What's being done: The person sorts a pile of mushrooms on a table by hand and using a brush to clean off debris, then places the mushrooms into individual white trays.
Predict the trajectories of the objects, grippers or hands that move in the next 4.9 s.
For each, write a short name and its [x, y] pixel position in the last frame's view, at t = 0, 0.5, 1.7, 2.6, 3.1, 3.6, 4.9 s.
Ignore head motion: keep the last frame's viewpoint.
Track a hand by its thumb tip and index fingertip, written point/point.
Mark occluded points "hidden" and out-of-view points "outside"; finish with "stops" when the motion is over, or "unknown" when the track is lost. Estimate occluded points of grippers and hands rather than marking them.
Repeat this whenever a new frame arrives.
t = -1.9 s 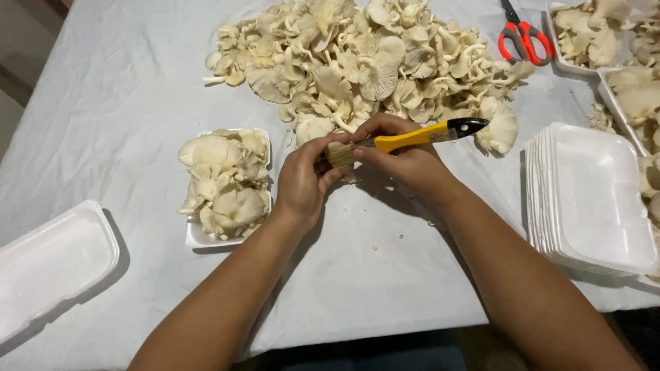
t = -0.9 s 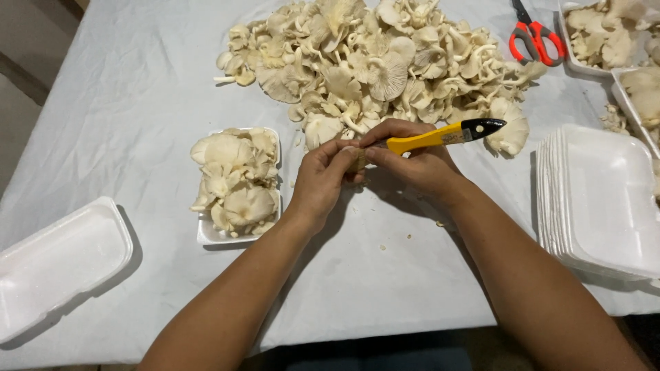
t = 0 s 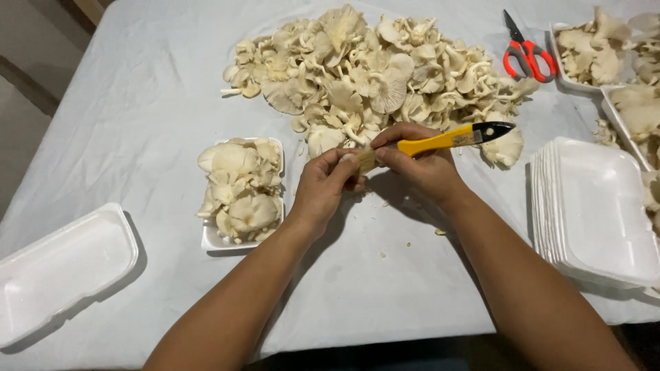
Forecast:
yellow-handled brush: [433, 143] [428, 147] [449, 136] [445, 138] [452, 133] [454, 132] [462, 129]
small oyster mushroom piece: [354, 162] [351, 165] [253, 127] hidden hidden hidden hidden
left hand: [356, 161]/[366, 156] [344, 152]/[359, 150] [254, 129]/[254, 121] [253, 153]/[255, 154] [255, 142]/[253, 140] [261, 150]/[252, 149] [363, 166]/[362, 135]
right hand: [374, 151]/[373, 144] [373, 150]/[373, 140] [393, 130]/[392, 124] [388, 133]/[388, 126] [397, 128]/[395, 122] [396, 128]/[395, 122] [407, 120]/[408, 115]

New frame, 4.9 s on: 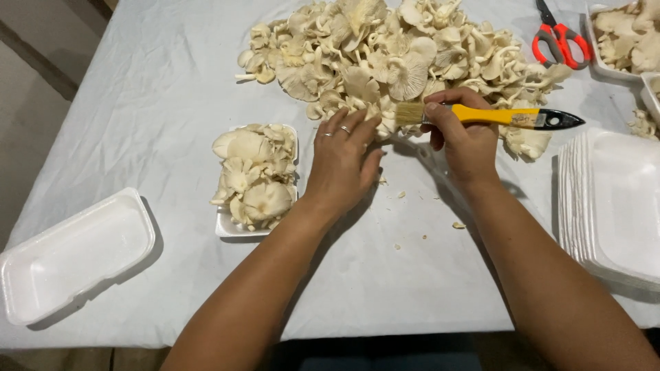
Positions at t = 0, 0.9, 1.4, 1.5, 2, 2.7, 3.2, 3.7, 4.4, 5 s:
yellow-handled brush: [487, 115] [468, 132] [455, 135] [468, 131] [476, 130] [475, 130] [497, 116] [491, 115] [486, 115] [407, 140]
white tray filled with mushrooms: [257, 180] [257, 180] [257, 180] [257, 180] [257, 180] [257, 180] [257, 180] [257, 180] [257, 180] [234, 187]
small oyster mushroom with stem: hidden [365, 136] [366, 141] [370, 140] [367, 138] [368, 140] [370, 151] [253, 85] [261, 132] hidden
left hand: [379, 154]/[379, 121] [349, 121]/[372, 121] [349, 117]/[380, 126] [349, 115]/[381, 125] [352, 117]/[381, 122] [366, 128]/[374, 121] [376, 156]/[393, 136] [261, 86]/[262, 67] [259, 134]/[267, 127] [250, 103]/[260, 112]
right hand: [427, 106]/[429, 101] [399, 129]/[399, 112] [392, 133]/[392, 116] [400, 126]/[401, 109] [405, 126]/[404, 117] [401, 131]/[400, 121] [436, 104]/[435, 99] [430, 108]/[431, 106] [422, 110]/[423, 105] [362, 148]/[339, 148]

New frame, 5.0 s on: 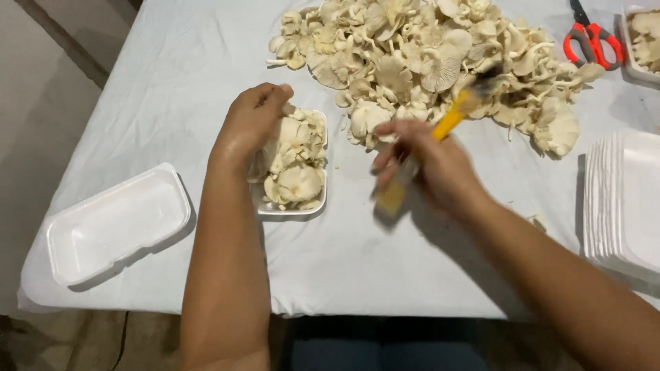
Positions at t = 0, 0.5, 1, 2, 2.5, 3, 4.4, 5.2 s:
yellow-handled brush: [441, 132] [342, 204] [414, 224] outside outside outside outside hidden
white tray filled with mushrooms: [292, 162] [288, 165] [348, 169] [651, 260] outside [630, 228] [634, 213] [634, 213]
stack of white foam trays: [627, 204] [627, 204] [627, 204] outside [490, 113] [236, 170] [204, 100] [204, 100]
empty white foam tray: [119, 224] [119, 224] [119, 224] [119, 224] [119, 224] hidden [121, 228] [192, 216]
left hand: [287, 88]/[293, 98] [268, 75]/[286, 110] [306, 65]/[324, 101] [641, 206]/[600, 141] [431, 135]/[417, 52] [216, 185]/[186, 134] [99, 222]/[101, 204] [105, 98]/[85, 138]
right hand: [397, 137]/[371, 136] [311, 209]/[322, 184] [376, 222]/[386, 177] unknown

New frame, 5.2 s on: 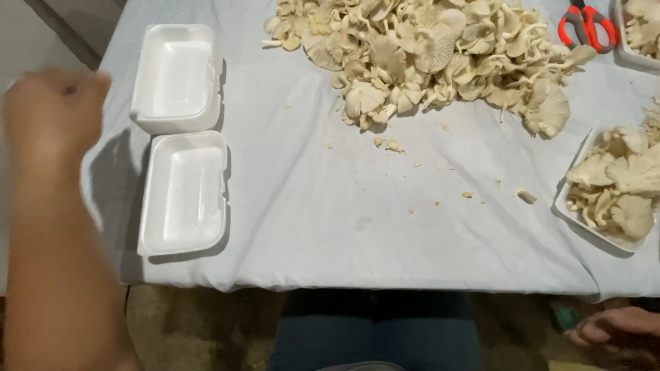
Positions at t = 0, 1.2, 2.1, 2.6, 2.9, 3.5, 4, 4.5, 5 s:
yellow-handled brush: hidden [494, 112] [519, 96] [524, 99] [507, 89] [476, 73] [504, 68] [507, 71] [503, 75]
empty white foam tray: hidden [183, 73] [392, 204] stops
round-capped oyster mushroom: [438, 40] [438, 40] [438, 40] [440, 34] [352, 79] [363, 85] [326, 102] [325, 113] [325, 113]
left hand: [99, 76]/[80, 116] [156, 87]/[111, 63] [368, 126]/[351, 100] [414, 29]/[436, 19] [359, 103]/[358, 81] [333, 63]/[371, 81] [333, 98]/[318, 70] [321, 43]/[320, 45] [288, 15]/[290, 3]
right hand: [597, 310]/[620, 334] [474, 82]/[447, 101] [496, 76]/[501, 57] [497, 79]/[496, 62] [477, 67]/[467, 55] [476, 67]/[467, 58] [503, 56]/[491, 53] [504, 59]/[494, 57] [497, 66]/[489, 59]

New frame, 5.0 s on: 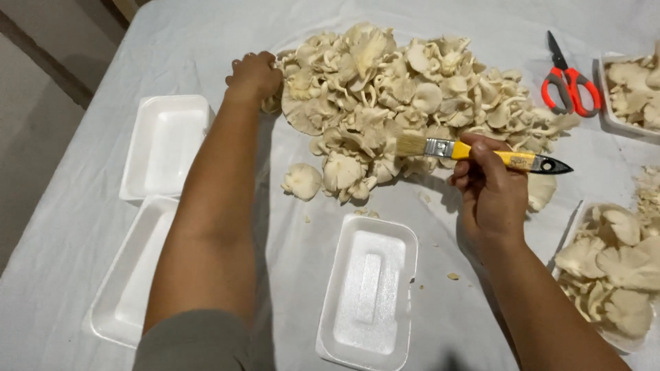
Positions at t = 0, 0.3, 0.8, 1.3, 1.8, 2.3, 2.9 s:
small oyster mushroom cluster: [270, 99] [269, 118] [262, 129] stops
handful of oyster mushrooms: hidden hidden hidden [315, 102] [322, 172] [321, 209] [306, 196]
left hand: [270, 77]/[273, 63] [274, 104]/[268, 113] [314, 108]/[317, 73] [319, 123]/[325, 85] [313, 194]/[320, 166] [313, 203]/[323, 199] [381, 239]/[378, 247]
right hand: [476, 146]/[467, 138] [473, 145]/[466, 138] [475, 145]/[466, 139] [471, 145]/[460, 139] [460, 144]/[454, 139] [460, 148]/[451, 143] [459, 149]/[451, 144]

